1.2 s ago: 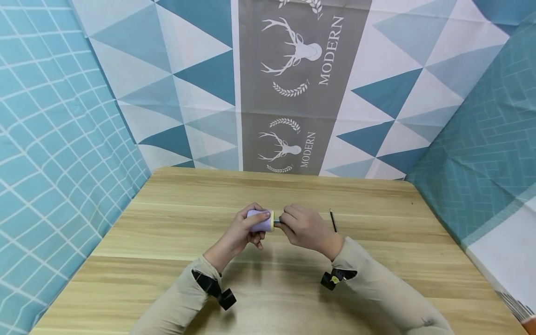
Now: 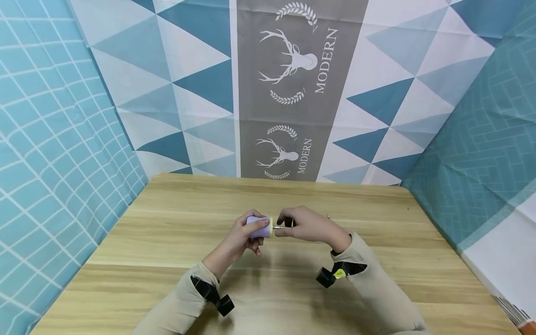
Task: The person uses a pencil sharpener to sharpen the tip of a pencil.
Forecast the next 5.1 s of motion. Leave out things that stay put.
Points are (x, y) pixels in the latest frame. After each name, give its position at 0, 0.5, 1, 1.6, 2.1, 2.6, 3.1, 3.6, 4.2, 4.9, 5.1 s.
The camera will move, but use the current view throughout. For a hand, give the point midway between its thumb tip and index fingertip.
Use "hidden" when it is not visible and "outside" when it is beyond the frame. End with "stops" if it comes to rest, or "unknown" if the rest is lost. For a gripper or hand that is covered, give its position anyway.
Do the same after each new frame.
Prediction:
right hand: (274, 233) (282, 227) (284, 231) (284, 232) (281, 227) (286, 220) (286, 229) (286, 228) stops

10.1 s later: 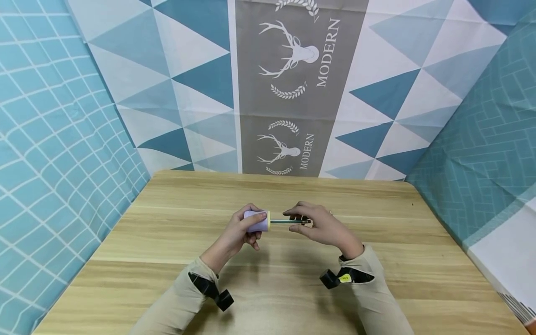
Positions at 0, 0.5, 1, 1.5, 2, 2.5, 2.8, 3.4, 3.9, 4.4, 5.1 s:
right hand: (283, 224) (284, 226) (283, 225) (284, 225) (286, 223) (289, 225) (288, 225) (288, 224) (287, 223) (287, 221) (294, 226)

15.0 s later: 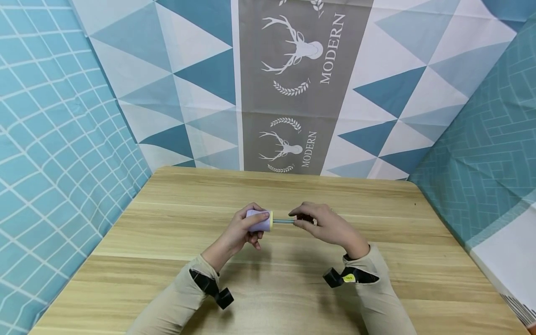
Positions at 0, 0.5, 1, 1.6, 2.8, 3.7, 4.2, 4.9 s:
green pencil: (292, 221) (293, 222) (294, 224) (294, 225) (297, 231) (301, 227) (307, 224) (323, 220)
right hand: (288, 222) (277, 226) (277, 227) (278, 227) (283, 231) (298, 230) (305, 228) (315, 219)

